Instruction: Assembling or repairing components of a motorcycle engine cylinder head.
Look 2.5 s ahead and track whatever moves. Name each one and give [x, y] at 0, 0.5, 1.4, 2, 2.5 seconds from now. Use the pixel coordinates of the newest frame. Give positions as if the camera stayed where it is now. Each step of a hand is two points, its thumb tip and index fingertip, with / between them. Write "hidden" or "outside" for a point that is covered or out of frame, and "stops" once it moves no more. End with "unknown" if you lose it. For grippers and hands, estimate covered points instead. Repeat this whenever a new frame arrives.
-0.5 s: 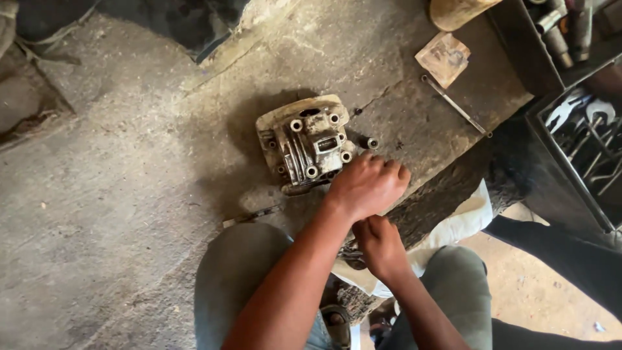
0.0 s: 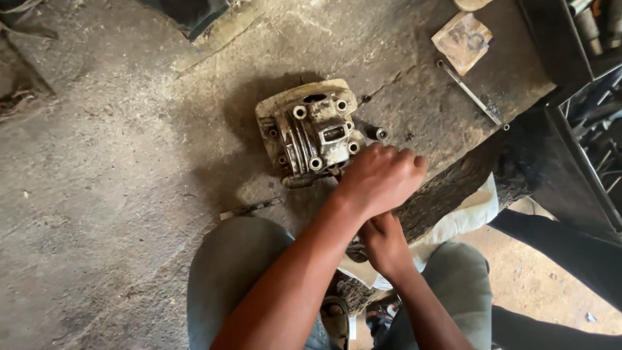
metal combination wrench: [339, 178] [342, 182] [412, 165] [393, 131] [393, 131]
left hand: [409, 162]/[409, 159] [427, 176]/[419, 175] [348, 96]/[338, 93] [347, 86]/[338, 85] [339, 89]/[329, 87]
right hand: [364, 220]/[361, 224] [368, 226]/[365, 213] [401, 187]/[405, 175] [353, 171]/[351, 161] [329, 162]/[331, 155]

